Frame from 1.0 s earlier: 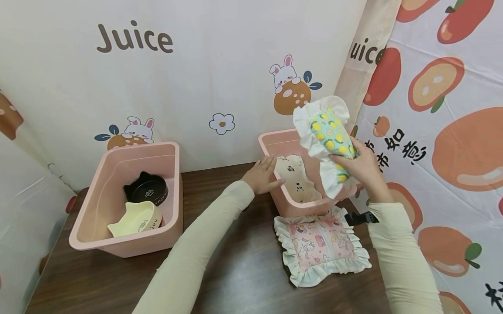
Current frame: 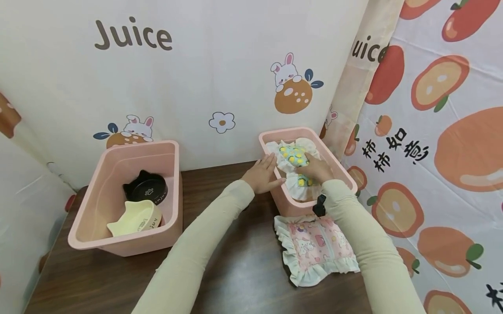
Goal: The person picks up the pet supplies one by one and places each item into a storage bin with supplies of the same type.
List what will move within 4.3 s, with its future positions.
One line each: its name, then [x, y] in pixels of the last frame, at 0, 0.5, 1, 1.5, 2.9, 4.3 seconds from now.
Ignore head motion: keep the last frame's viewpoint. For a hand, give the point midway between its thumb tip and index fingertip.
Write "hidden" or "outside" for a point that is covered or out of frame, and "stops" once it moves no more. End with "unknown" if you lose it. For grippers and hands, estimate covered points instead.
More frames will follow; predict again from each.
lemon-print ruffled pet pillow: [297, 166] [295, 169] [295, 171] [297, 172] [299, 176] [299, 176]
right hand: [302, 161] [297, 165] [288, 174] [286, 177] [309, 187] [320, 249]

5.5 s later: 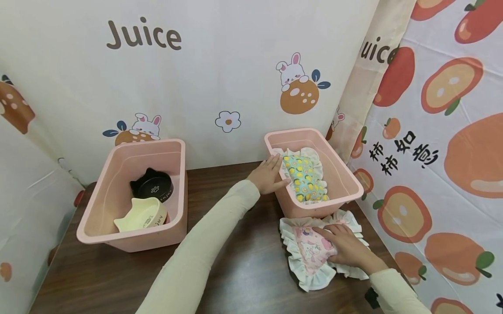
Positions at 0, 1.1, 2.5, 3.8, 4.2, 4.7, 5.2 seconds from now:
pink ruffled pet pillow: [323, 247] [341, 246] [335, 150] [310, 167] [307, 168] stops
right hand: [322, 246] [347, 247] [338, 143] [310, 155] [314, 158] [305, 163] [301, 172]

